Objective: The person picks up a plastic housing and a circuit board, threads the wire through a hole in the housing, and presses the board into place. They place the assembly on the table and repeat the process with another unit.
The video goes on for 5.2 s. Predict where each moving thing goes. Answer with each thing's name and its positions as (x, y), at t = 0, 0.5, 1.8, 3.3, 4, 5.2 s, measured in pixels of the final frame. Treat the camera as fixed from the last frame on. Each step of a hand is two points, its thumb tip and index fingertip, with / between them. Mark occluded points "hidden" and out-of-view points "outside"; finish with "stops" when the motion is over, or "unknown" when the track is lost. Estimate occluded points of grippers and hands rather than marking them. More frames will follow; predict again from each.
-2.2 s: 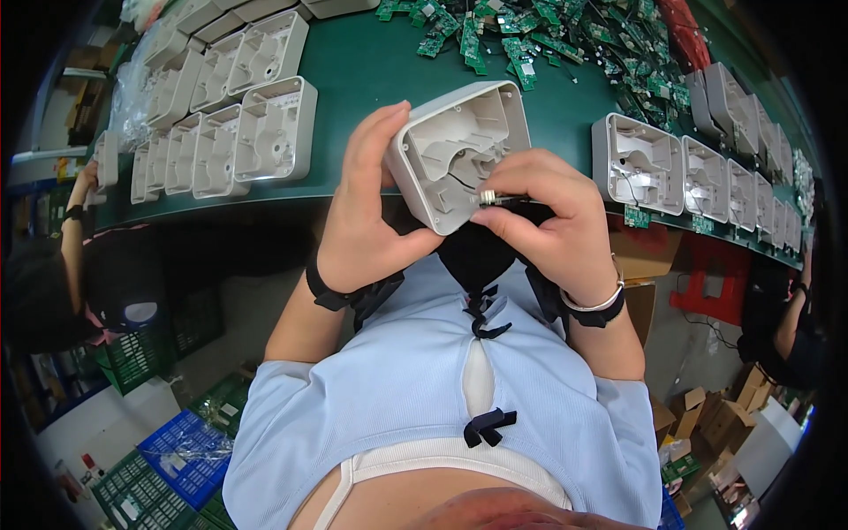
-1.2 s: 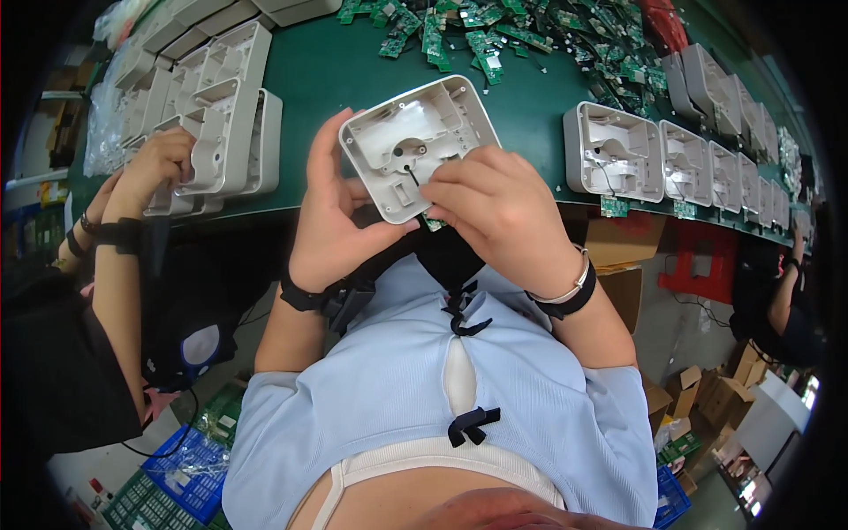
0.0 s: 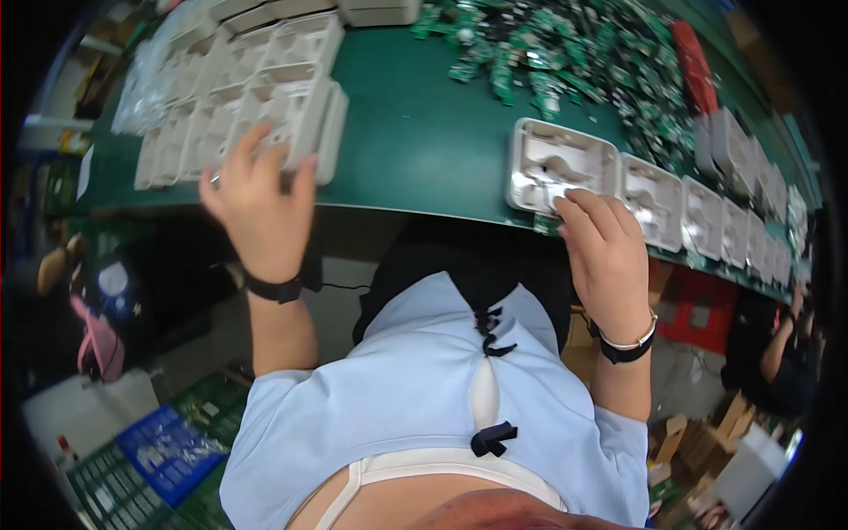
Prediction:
white plastic housing: (282, 117) (398, 139) (414, 156) (402, 171) (404, 169) (389, 168)
green circuit board with wire: hidden hidden (578, 124) (467, 146) (455, 142) (445, 142)
left hand: (308, 163)/(284, 148) (398, 207)/(387, 200) (418, 219)/(346, 141) (420, 235)/(344, 158) (417, 235)/(347, 160) (404, 235)/(334, 149)
right hand: (574, 228)/(573, 205) (665, 112)/(676, 116) (489, 164)/(485, 152) (414, 189)/(417, 179) (405, 194)/(407, 182) (457, 150)/(465, 142)

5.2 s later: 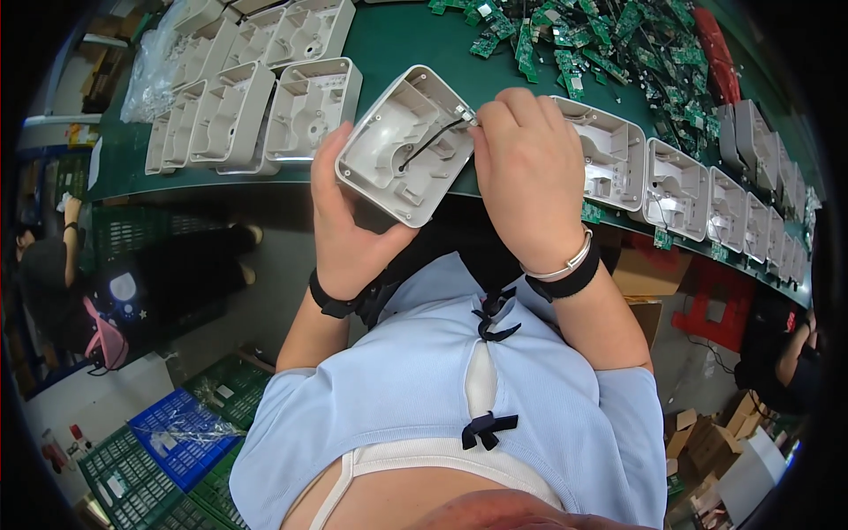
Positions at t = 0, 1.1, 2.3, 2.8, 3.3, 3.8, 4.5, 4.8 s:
white plastic housing: (603, 155) (603, 155) (603, 155) (603, 155) (603, 155) (603, 155) (726, 215) (750, 236)
green circuit board with wire: (590, 212) (590, 212) (590, 212) (590, 212) (590, 212) (590, 212) (719, 255) hidden
white plastic housing: (408, 146) hidden (431, 141) (451, 135) (483, 129) (468, 136) (706, 208) (722, 218)
green circuit board with wire: (468, 118) (470, 127) (451, 212) (429, 207) (464, 190) (478, 194) (701, 255) (711, 264)
white plastic housing: (676, 189) (676, 189) (676, 189) (676, 189) (676, 189) (676, 189) (761, 229) (774, 252)
white plastic housing: (726, 209) (726, 209) (726, 209) (726, 209) (726, 209) (724, 204) (771, 228) (784, 257)
white plastic housing: (757, 227) (757, 227) (757, 227) (757, 227) (757, 227) (757, 227) (790, 249) (793, 250)
right hand: (480, 128)/(489, 119) (482, 141)/(478, 115) (470, 223)/(466, 205) (436, 198)/(439, 188) (506, 202)/(527, 165) (691, 216)/(727, 204) (762, 239)/(765, 232) (780, 263)/(783, 254)

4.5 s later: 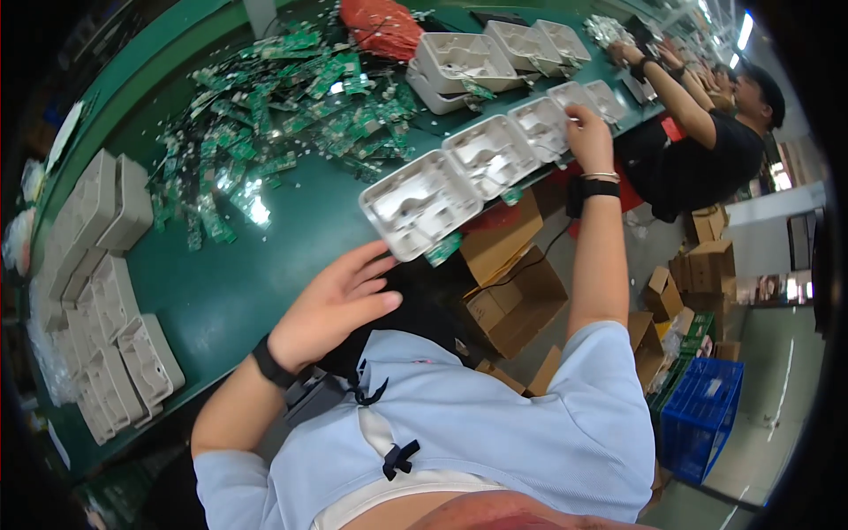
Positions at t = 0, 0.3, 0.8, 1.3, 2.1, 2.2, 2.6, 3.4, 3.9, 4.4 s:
white plastic housing: (492, 156) (545, 139) (505, 146) stops
white plastic housing: (420, 203) (461, 180) (451, 180) stops
green circuit board with wire: (444, 248) (495, 221) hidden hidden hidden hidden hidden hidden hidden hidden
white plastic housing: (114, 388) (114, 388) (114, 388) (114, 373) (228, 312) (229, 310) (226, 316) (221, 323) stops
green circuit board with wire: hidden hidden hidden hidden (262, 144) (260, 143) (250, 242) (250, 269) (245, 282) (239, 284)
green circuit board with wire: hidden hidden hidden hidden hidden hidden (276, 274) (255, 296) stops
white plastic housing: (541, 127) (582, 125) (563, 122) stops
white plastic housing: (572, 103) (611, 109) (583, 113) stops
white plastic housing: (604, 101) (597, 104) (569, 117) stops
left hand: (395, 299)/(390, 242) (467, 257)/(454, 204) (169, 362)/(136, 358) (148, 401)/(135, 402) (267, 365)/(255, 356) (267, 364)/(256, 354) (266, 357)/(194, 326) (268, 364)/(188, 325) stops
right hand: (572, 121)/(570, 112) (611, 117)/(609, 106) (507, 182)/(493, 166) (316, 210)/(309, 188) (294, 191)/(284, 180) (304, 206)/(287, 203) (280, 196)/(264, 197) (250, 327)/(243, 323) (249, 335)/(242, 332) (251, 307)/(242, 285)

